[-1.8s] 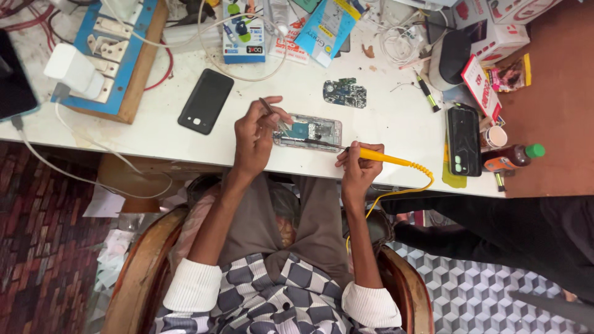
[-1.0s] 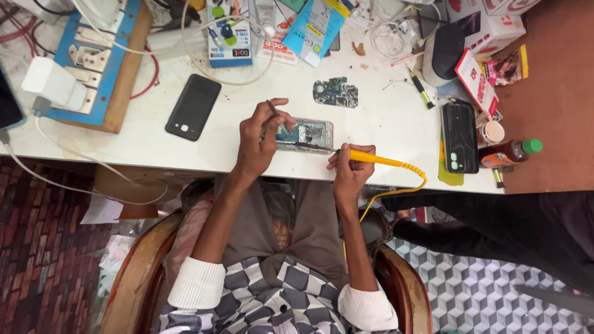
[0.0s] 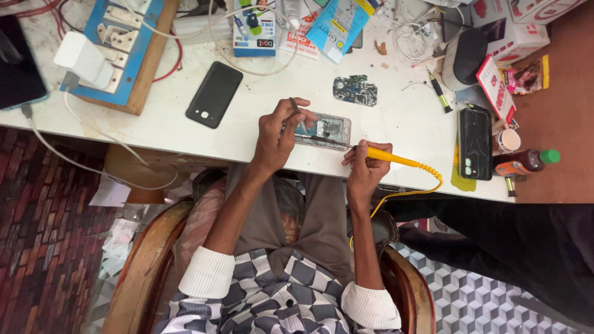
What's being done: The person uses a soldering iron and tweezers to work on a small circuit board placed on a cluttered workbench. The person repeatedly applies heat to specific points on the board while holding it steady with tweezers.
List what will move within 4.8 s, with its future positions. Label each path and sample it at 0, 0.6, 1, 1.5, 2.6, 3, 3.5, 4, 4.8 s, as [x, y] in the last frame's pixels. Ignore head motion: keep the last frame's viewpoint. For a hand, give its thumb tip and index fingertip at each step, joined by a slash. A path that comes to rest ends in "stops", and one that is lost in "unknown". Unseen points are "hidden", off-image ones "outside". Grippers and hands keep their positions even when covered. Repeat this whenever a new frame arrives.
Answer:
left hand: [301, 111]/[306, 104] [299, 110]/[305, 103] [301, 112]/[306, 108] [301, 112]/[303, 114] [301, 112]/[303, 114] [301, 113]/[303, 115] [301, 114]/[302, 114] [301, 113]/[302, 117] [297, 111]/[296, 115]
right hand: [363, 140]/[367, 146] [361, 141]/[367, 146] [362, 141]/[368, 147] [364, 141]/[369, 149] [370, 142]/[375, 149] [367, 140]/[372, 147] [370, 137]/[373, 145] [368, 136]/[371, 143] [364, 125]/[370, 130]

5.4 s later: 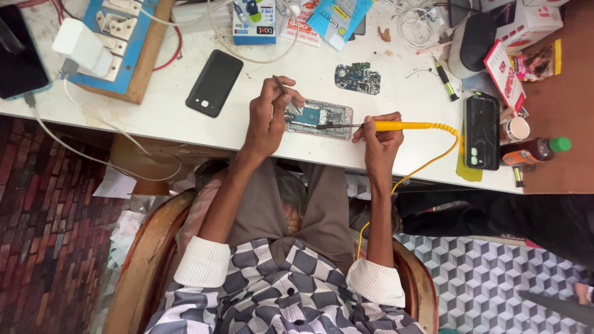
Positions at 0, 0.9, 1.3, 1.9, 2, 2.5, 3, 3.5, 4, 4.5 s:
left hand: [287, 91]/[290, 86] [277, 91]/[277, 81] [280, 91]/[283, 82] [285, 93]/[289, 82] [285, 93]/[289, 82] [284, 91]/[289, 86] [291, 98]/[295, 99] [290, 105]/[296, 106] [294, 103]/[302, 101] [296, 103]/[303, 103]

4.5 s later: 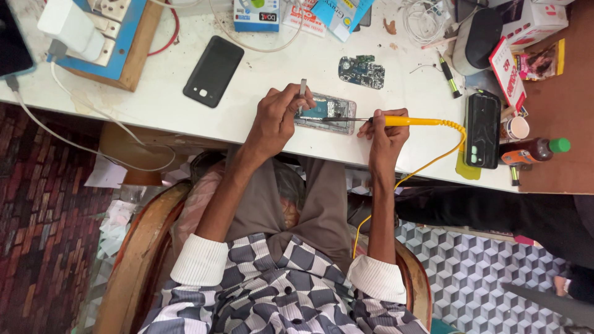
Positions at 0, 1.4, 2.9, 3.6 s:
teal phone circuit board: [316, 109] [317, 109] [320, 108] [326, 117]
right hand: [378, 109]/[383, 116] [381, 110]/[386, 116] [385, 112]/[389, 118] [392, 121]/[390, 121]

